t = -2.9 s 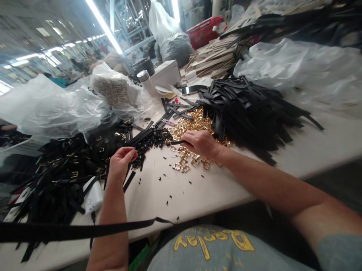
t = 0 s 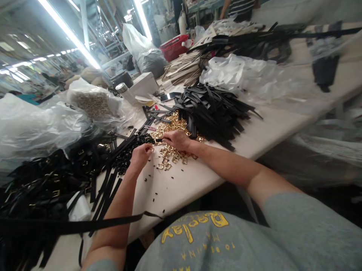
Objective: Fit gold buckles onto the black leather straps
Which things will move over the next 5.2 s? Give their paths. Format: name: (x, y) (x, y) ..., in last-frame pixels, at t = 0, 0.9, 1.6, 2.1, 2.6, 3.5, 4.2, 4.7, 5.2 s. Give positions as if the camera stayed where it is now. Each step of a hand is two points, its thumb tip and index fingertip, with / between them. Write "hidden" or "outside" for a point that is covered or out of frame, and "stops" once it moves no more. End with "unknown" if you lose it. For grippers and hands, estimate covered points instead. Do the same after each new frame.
black leather strap with gold buckle: (160, 140) (157, 145) (160, 148) (160, 147) (161, 147) (158, 150) (154, 149) (155, 150) (154, 153)
right hand: (163, 140)/(165, 140) (161, 143)/(161, 143) (163, 150)/(162, 148) (163, 151)/(162, 149) (166, 149)/(165, 149) (161, 154)/(163, 154) (160, 154)/(165, 157) (162, 154)/(166, 156) (163, 158)/(164, 157)

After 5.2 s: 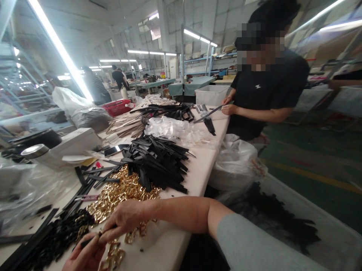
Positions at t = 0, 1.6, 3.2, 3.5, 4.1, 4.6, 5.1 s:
black leather strap with gold buckle: (90, 241) (97, 232) hidden hidden (96, 216) (90, 203) (91, 191)
right hand: (106, 243)/(109, 239) (104, 234)/(109, 228) unknown

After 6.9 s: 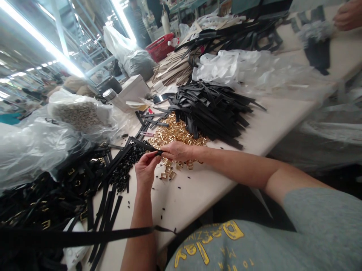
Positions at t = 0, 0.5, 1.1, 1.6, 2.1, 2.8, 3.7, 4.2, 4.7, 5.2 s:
black leather strap with gold buckle: (149, 148) (149, 146) (138, 153) (147, 152) (148, 155) hidden hidden hidden hidden hidden
black leather strap: hidden hidden hidden hidden hidden (91, 217) (103, 216) (92, 219) (156, 163) (154, 159)
left hand: (160, 157)/(156, 154) (160, 156)/(157, 154) (150, 153)/(150, 155) (155, 153)/(156, 153) (157, 155)/(159, 158) (1, 236)/(6, 238) (104, 205)/(101, 204) (94, 203)/(95, 201) (137, 160)/(130, 157) (142, 162)/(143, 158)
right hand: (161, 156)/(164, 157) (159, 155)/(163, 157) (160, 157)/(165, 160) (160, 154)/(166, 159) (158, 157)/(163, 161) (160, 150)/(164, 148) (161, 150)/(167, 150) (160, 154)/(169, 150) unknown

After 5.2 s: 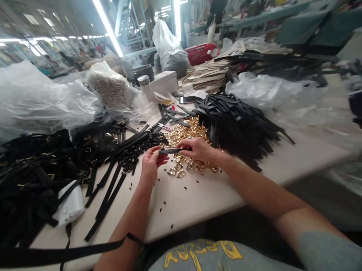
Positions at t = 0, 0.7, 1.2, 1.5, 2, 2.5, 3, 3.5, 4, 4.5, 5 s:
black leather strap: (170, 151) (176, 150) (182, 155) (179, 150) (177, 151) (177, 153) (177, 147) (178, 141) (181, 142) (180, 145) (177, 147)
gold buckle: hidden (165, 151) (174, 153) (170, 150) (166, 150) (169, 153) (171, 146) (173, 140) (174, 142) (174, 145) (172, 146)
left hand: (160, 150)/(159, 147) (168, 151)/(164, 142) (176, 155)/(177, 155) (173, 155)/(174, 159) (172, 152)/(170, 155) (174, 153)/(173, 155) (160, 144)/(157, 145) (162, 145)/(163, 142) (168, 143)/(166, 143) (172, 147)/(169, 145) (176, 148)/(172, 148)
right hand: (180, 153)/(178, 149) (178, 153)/(177, 151) (178, 155)/(180, 155) (180, 150)/(182, 150) (179, 152)/(179, 150) (177, 154)/(179, 154) (184, 145)/(186, 149) (186, 143)/(187, 146) (185, 144)/(186, 146) (183, 144)/(187, 146) (179, 148)/(182, 148)

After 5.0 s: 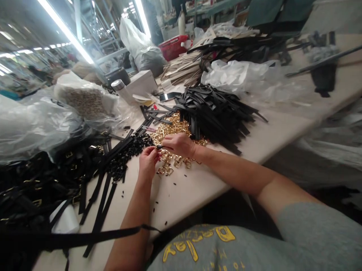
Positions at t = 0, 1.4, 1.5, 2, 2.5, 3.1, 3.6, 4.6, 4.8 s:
black leather strap: (160, 147) (160, 146) (160, 146) (160, 145) (161, 148) (174, 148) (183, 150) (164, 150) (165, 152)
gold buckle: (155, 148) (156, 146) (156, 146) (156, 145) (158, 147) (159, 150) (163, 152) (157, 149) (161, 151)
left hand: (159, 149)/(156, 149) (158, 148)/(152, 144) (158, 148)/(153, 146) (155, 147)/(154, 149) (158, 150)/(158, 152) (160, 153)/(157, 157) (165, 154)/(161, 160) (159, 152)/(156, 155) (163, 152)/(158, 152)
right hand: (161, 148)/(165, 147) (161, 146)/(166, 147) (161, 147)/(165, 147) (162, 145)/(167, 146) (162, 148)/(167, 148) (165, 116)/(164, 86) (149, 62)/(143, 19) (168, 151)/(172, 153) (167, 152)/(172, 154)

